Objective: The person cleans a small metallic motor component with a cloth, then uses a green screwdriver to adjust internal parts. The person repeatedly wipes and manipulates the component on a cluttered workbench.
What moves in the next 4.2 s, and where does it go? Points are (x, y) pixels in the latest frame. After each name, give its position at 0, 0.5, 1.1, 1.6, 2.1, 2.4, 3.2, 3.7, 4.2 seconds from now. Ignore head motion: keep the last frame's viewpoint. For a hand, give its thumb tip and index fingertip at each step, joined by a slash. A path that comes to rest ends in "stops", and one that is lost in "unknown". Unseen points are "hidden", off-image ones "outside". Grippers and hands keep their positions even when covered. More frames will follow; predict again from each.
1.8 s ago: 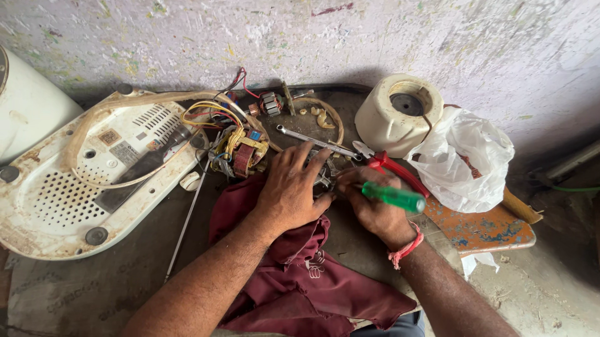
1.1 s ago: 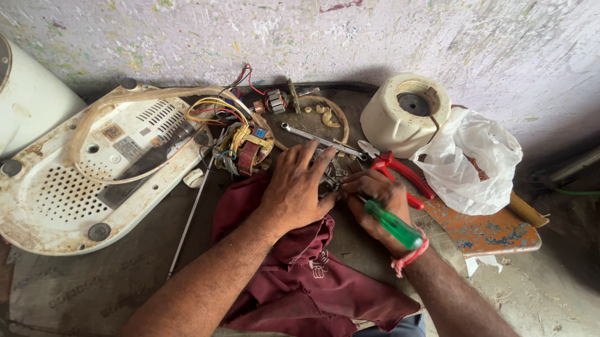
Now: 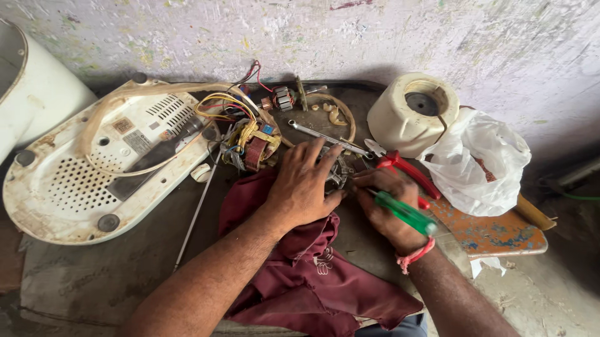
green-handled screwdriver: (387, 201) (373, 207) (381, 207) (379, 208) (402, 201) (399, 201) (375, 209) (434, 173) (400, 171)
left hand: (336, 195)/(334, 145) (335, 197)/(336, 145) (334, 196)/(334, 145) (335, 198)/(336, 146) (343, 189)/(311, 139) (332, 186)/(320, 135) (329, 174)/(325, 140) (336, 238)/(320, 195) (306, 234)/(302, 230)
right hand: (352, 189)/(353, 180) (352, 190)/(349, 180) (351, 193)/(349, 184) (354, 197)/(352, 187) (369, 179)/(374, 174) (361, 188)/(367, 180) (352, 196)/(353, 185) (406, 164)/(409, 160) (391, 192)/(405, 177)

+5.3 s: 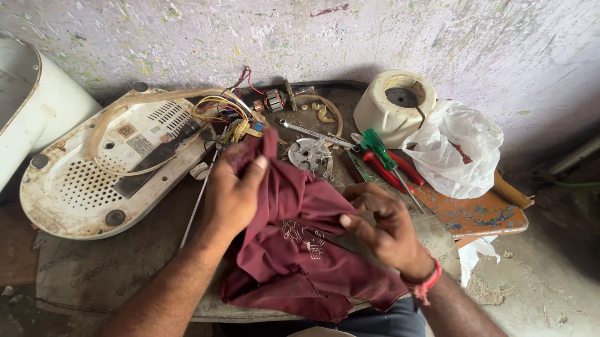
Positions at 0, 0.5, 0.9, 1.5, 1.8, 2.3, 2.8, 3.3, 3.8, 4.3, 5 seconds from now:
maroon cloth: (295, 236) (299, 257) (296, 254) stops
left hand: (271, 162)/(266, 147) (303, 176)/(307, 163) (318, 151)/(328, 142) (311, 150)/(320, 143) (313, 150)/(321, 144) (311, 147)/(320, 140) (309, 148)/(319, 139) (306, 148)/(315, 140) stops
right hand: (345, 220)/(359, 226) (344, 181)/(349, 179) (310, 181)/(313, 171) (311, 187)/(312, 180) (309, 187)/(317, 178) (318, 192)/(320, 191) (324, 168)/(327, 161) (325, 196)/(322, 186) (329, 180)/(326, 165) (326, 198)/(322, 175) (320, 184)/(322, 171)

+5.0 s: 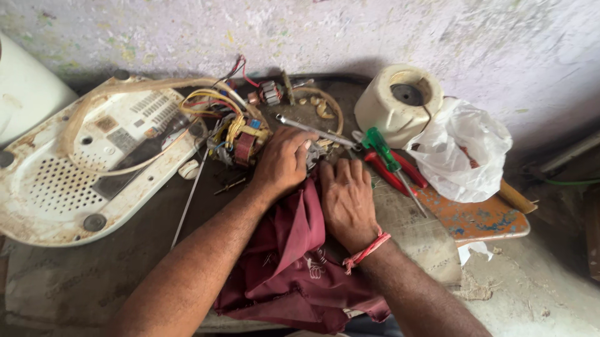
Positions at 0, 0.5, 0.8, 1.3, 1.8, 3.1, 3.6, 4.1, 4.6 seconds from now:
green-handled screwdriver: (389, 160) (389, 160) (389, 160) (389, 160) (389, 160) (390, 161) (412, 155) (371, 178) (373, 182)
maroon cloth: (295, 256) (294, 257) (294, 256) (296, 257) (293, 260) (299, 259) (303, 266) (297, 260) (297, 260)
left hand: (303, 146)/(313, 135) (303, 147)/(313, 137) (304, 143)/(313, 135) (303, 142)/(311, 136) (302, 145)/(312, 136) (312, 165)/(325, 127) (337, 254)/(330, 232) (305, 150)/(309, 123) (300, 169)/(311, 130)
right hand: (320, 184)/(322, 170) (324, 181)/(330, 172) (321, 188)/(319, 171) (332, 211)/(318, 196) (320, 198)/(319, 177) (405, 188)/(409, 182) (377, 176)/(379, 165) (341, 171)/(345, 164) (342, 172)/(346, 168)

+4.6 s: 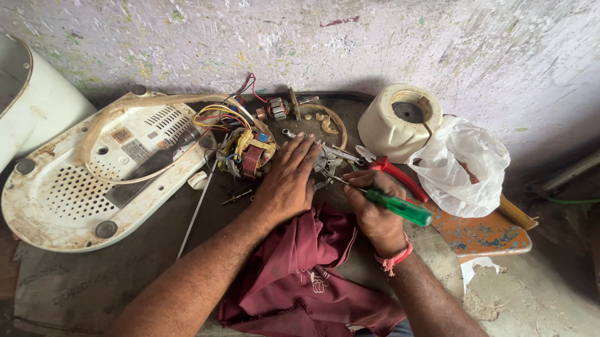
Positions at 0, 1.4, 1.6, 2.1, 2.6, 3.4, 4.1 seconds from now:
green-handled screwdriver: (377, 197) (369, 198) (370, 199) (367, 204) (387, 175) (391, 170) (391, 170)
right hand: (347, 186)/(351, 182) (343, 189)/(347, 184) (344, 189)/(347, 184) (343, 190)/(347, 184) (381, 193)/(396, 171) (348, 177)/(355, 170) (335, 179)/(332, 169)

